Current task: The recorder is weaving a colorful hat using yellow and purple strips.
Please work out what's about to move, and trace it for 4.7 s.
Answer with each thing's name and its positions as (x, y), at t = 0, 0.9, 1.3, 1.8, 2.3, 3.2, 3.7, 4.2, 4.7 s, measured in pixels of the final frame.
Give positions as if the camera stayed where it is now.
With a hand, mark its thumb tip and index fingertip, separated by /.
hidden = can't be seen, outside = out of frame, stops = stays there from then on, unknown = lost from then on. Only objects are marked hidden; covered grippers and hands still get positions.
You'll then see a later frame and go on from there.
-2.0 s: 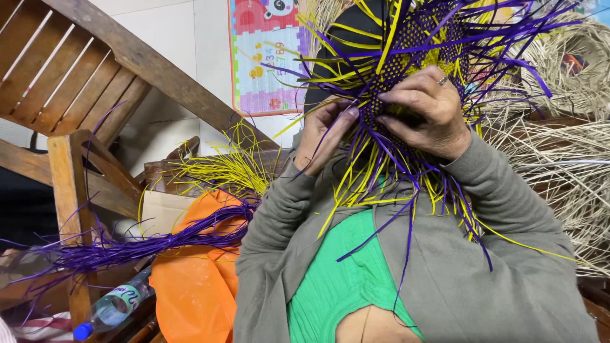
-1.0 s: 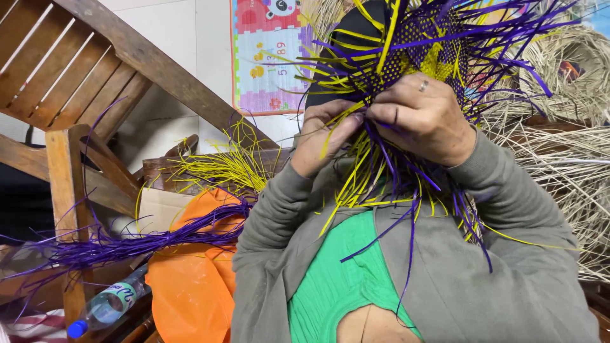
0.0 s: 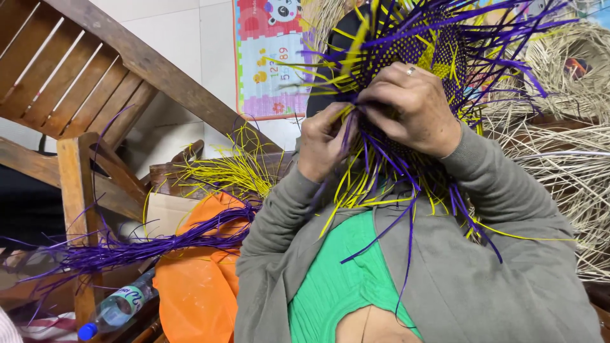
purple and yellow woven hat: (421, 53) (420, 53) (417, 57) (422, 57) (422, 57) (417, 84) (411, 62) (419, 53) (440, 57)
left hand: (355, 118)/(353, 109) (356, 111)/(357, 102) (359, 106)/(359, 103) (359, 109)/(359, 98) (359, 112)/(352, 107) (348, 113)/(349, 107) (335, 110)/(343, 101) (354, 111)/(357, 112) (371, 114)/(368, 110)
right hand: (366, 111)/(365, 99) (368, 105)/(370, 93) (380, 121)/(373, 117) (378, 111)/(371, 99) (366, 115)/(362, 96) (344, 195)/(345, 182) (398, 105)/(398, 89) (380, 119)/(380, 102) (379, 107)/(381, 92)

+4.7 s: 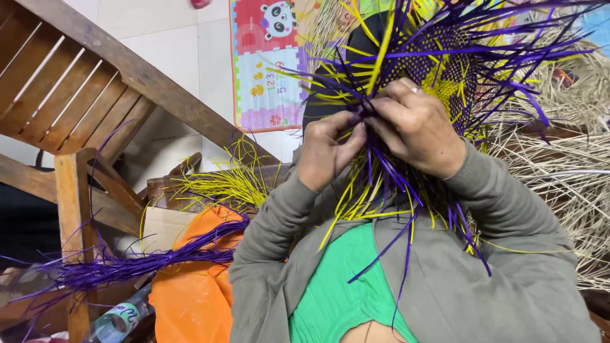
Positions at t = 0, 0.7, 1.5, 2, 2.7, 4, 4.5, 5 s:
purple and yellow woven hat: (427, 72) (430, 73) (425, 72) (427, 74) (428, 65) (422, 71) (414, 80) (409, 74)
left hand: (363, 127)/(360, 123) (359, 117)/(357, 108) (359, 119)/(363, 114) (357, 116)/(361, 113) (360, 117)/(360, 107) (358, 108)/(366, 106) (359, 111)/(356, 111) (359, 119)/(360, 117)
right hand: (371, 121)/(372, 106) (374, 117)/(368, 104) (377, 117)/(368, 108) (379, 126)/(369, 118) (371, 110)/(371, 95) (382, 133)/(379, 123) (372, 175)/(369, 163) (371, 144)/(374, 133)

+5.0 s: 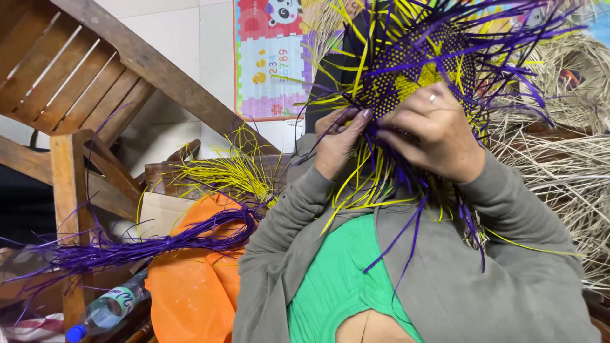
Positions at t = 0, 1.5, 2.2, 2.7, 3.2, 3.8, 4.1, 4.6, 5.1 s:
purple and yellow woven hat: (421, 72) (417, 96) (421, 98) (417, 68) (422, 70) stops
left hand: (367, 116)/(367, 114) (366, 110)/(369, 98) (370, 111)/(364, 111) (356, 115)/(365, 97) (366, 116)/(367, 115) (368, 116)/(373, 117) (366, 121)/(372, 115) (359, 115)/(363, 107) (362, 109)/(368, 104)
right hand: (380, 142)/(384, 131) (354, 156)/(346, 150) (350, 158)/(338, 156) (393, 116)/(390, 107) (396, 123)/(394, 108) (390, 125)/(381, 112) (379, 122)/(375, 110) (381, 115)/(373, 105) (380, 119)/(373, 110)

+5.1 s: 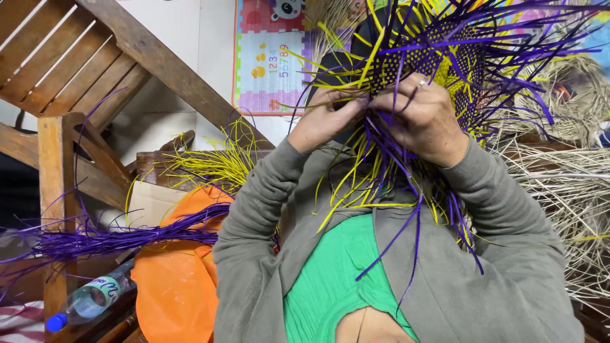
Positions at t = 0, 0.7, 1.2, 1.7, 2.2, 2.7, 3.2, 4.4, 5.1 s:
purple and yellow woven hat: (431, 67) (434, 70) (431, 69) (435, 64) (443, 73) (464, 80) (461, 82) (454, 75) (453, 100)
left hand: (362, 103)/(368, 99) (364, 108)/(370, 100) (366, 108)/(371, 101) (373, 112)/(367, 99) (378, 109)/(378, 103) (400, 131)/(402, 118) (389, 117)/(393, 116) (380, 120)/(379, 106) (379, 106)/(380, 98)
right hand: (381, 113)/(376, 104) (382, 115)/(375, 101) (379, 117)/(379, 110) (380, 102)/(383, 91) (393, 126)/(394, 117) (410, 119)/(412, 110) (408, 127)/(411, 119) (394, 116)/(391, 102) (383, 226)/(371, 219)

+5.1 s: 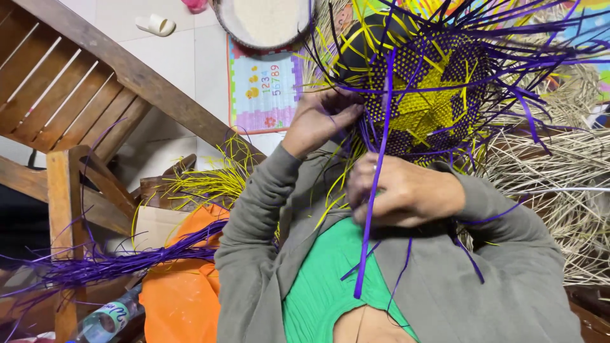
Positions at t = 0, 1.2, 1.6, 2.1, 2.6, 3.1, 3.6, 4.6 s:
purple and yellow woven hat: (425, 95) (430, 72) (431, 68) (430, 67) (425, 68) (427, 65) (427, 70) (431, 66)
left hand: (359, 109)/(360, 101) (351, 113)/(353, 102) (356, 112)/(358, 114) (360, 115)/(361, 111) (359, 112)/(357, 106) (363, 107)/(361, 101) stops
right hand: (370, 223)/(357, 217) (376, 114)/(371, 105) (374, 114)/(369, 106) (373, 114)/(377, 99) (379, 116)/(366, 109) (373, 103)/(370, 91) (376, 121)/(369, 111) (382, 105)/(363, 95)

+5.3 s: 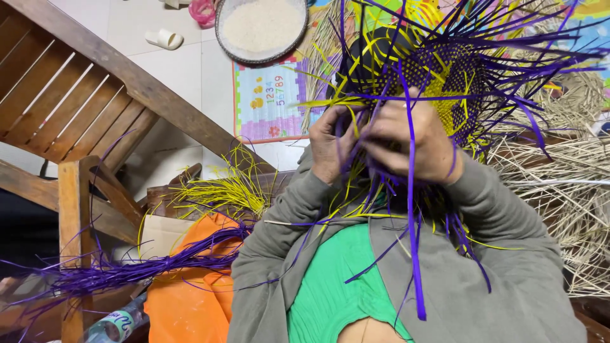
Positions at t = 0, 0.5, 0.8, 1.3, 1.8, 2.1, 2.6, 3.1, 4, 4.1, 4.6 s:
purple and yellow woven hat: (431, 86) (427, 102) (427, 101) (415, 100) (417, 89) (417, 85) (417, 77) (414, 72) (414, 71) (416, 71) (419, 73)
left hand: (362, 119)/(358, 110) (359, 123)/(353, 121) (350, 121)/(347, 108) (345, 113)/(351, 105) (359, 117)/(358, 110) (355, 114)/(357, 114) (353, 116)/(353, 116) (354, 119)/(359, 108) (351, 119)/(353, 114) (352, 115)/(355, 115) (357, 118)/(360, 108)
right hand: (363, 143)/(368, 136) (347, 185)/(341, 177) (376, 216)/(363, 206) (399, 116)/(426, 71) (399, 116)/(401, 107) (390, 119)/(391, 107) (380, 123)/(378, 111) (372, 127)/(366, 110) (370, 128)/(368, 118) (370, 134)/(367, 126) (367, 111)/(366, 105)

